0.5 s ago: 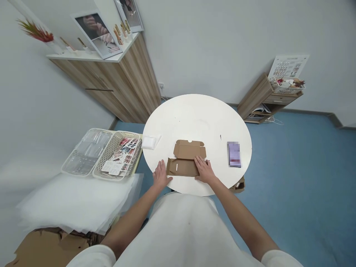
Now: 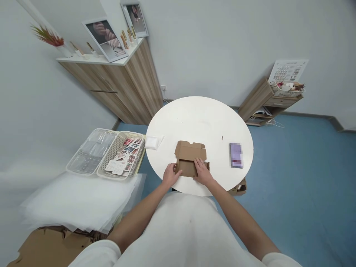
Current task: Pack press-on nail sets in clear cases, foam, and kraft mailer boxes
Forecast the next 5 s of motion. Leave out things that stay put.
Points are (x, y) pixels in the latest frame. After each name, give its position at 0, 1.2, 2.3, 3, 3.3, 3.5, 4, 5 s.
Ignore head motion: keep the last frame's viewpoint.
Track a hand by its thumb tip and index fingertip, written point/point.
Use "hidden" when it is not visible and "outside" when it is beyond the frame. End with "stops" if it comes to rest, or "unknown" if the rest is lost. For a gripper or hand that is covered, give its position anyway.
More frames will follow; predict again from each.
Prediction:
left hand: (180, 171)/(177, 165) (178, 166)/(176, 165) (176, 160)/(176, 166) (172, 171)/(172, 164) (179, 176)/(176, 162) (182, 173)/(178, 162) (173, 182)/(173, 164) (169, 172)/(170, 162)
right hand: (195, 178)/(194, 160) (194, 186)/(192, 162) (192, 186)/(191, 172) (191, 184)/(190, 173) (191, 184)/(190, 173) (191, 185)/(190, 172) (193, 189)/(189, 170) (195, 182)/(190, 170)

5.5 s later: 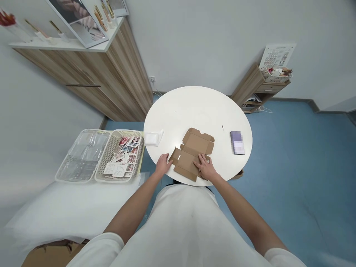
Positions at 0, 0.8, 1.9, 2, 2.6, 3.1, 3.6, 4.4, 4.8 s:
left hand: (171, 160)/(169, 155) (173, 166)/(173, 166) (183, 166)/(184, 158) (183, 165)/(181, 155) (190, 174)/(192, 159) (190, 171)/(196, 155) (175, 169)/(175, 161) (182, 165)/(181, 164) (181, 166)/(181, 163)
right hand: (201, 173)/(194, 162) (184, 166)/(182, 168) (213, 166)/(214, 160) (211, 163)/(214, 158) (210, 150)/(209, 150) (202, 175)/(200, 153) unknown

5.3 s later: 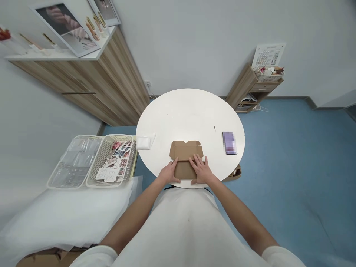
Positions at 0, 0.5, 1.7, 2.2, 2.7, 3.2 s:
kraft mailer box: (186, 160) (186, 160) (196, 146) stops
left hand: (180, 183)/(178, 158) (181, 182)/(178, 158) (188, 163)/(186, 153) (186, 168)/(182, 155) (149, 153)/(141, 148) (148, 153)/(143, 145)
right hand: (192, 183)/(190, 159) (201, 168)/(201, 161) (205, 159)/(209, 151) (205, 158)/(213, 149) (164, 155)/(167, 146) (150, 148)/(154, 141)

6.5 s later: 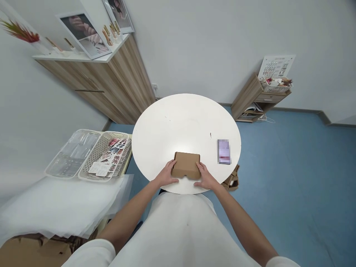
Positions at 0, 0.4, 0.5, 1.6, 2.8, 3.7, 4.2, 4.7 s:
kraft mailer box: (186, 165) (187, 163) (187, 164) (184, 160) stops
left hand: (179, 179)/(177, 160) (174, 172)/(176, 158) (173, 172)/(175, 158) (171, 158)/(171, 158) (169, 160)/(167, 152) (166, 159)/(165, 153) stops
right hand: (196, 182)/(197, 162) (198, 177)/(196, 162) (197, 177)/(196, 162) (193, 158)/(194, 165) (192, 157)/(190, 154) (191, 156)/(188, 152) (190, 156)/(188, 152) (189, 161)/(189, 156)

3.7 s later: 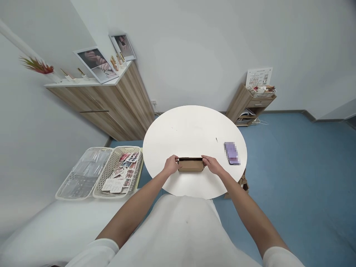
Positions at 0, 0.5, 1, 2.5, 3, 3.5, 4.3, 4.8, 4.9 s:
kraft mailer box: (191, 165) (190, 166) (192, 166) (205, 177) (222, 175) (237, 172) (237, 172) hidden hidden
left hand: (181, 166)/(179, 161) (179, 167)/(179, 160) (179, 165)/(179, 161) (208, 183)/(202, 171) unknown
right hand: (204, 159)/(200, 156) (204, 160)/(200, 156) (203, 164)/(201, 160) (224, 183)/(224, 170) unknown

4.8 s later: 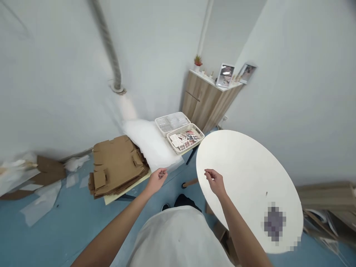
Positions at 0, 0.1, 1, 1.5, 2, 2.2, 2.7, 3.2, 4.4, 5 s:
press-on nail card: hidden hidden hidden hidden (175, 138) (176, 137) (179, 145) (194, 166) (228, 181) (222, 178)
left hand: (168, 175)/(168, 171) (164, 173)/(164, 170) (186, 144)/(185, 146) (182, 144)/(181, 146) (174, 138)/(173, 141) (173, 138)/(173, 141) (177, 139)/(178, 140) (192, 163)/(192, 163) (227, 178)/(224, 179) (220, 176)/(223, 172)
right hand: (207, 173)/(204, 172) (204, 167)/(201, 165) (188, 146)/(187, 144) (183, 147)/(182, 142) (180, 138)/(179, 137) (180, 137)/(179, 138) (185, 142)/(183, 144) (203, 171)/(202, 170) (231, 189)/(228, 186) (225, 182)/(222, 185)

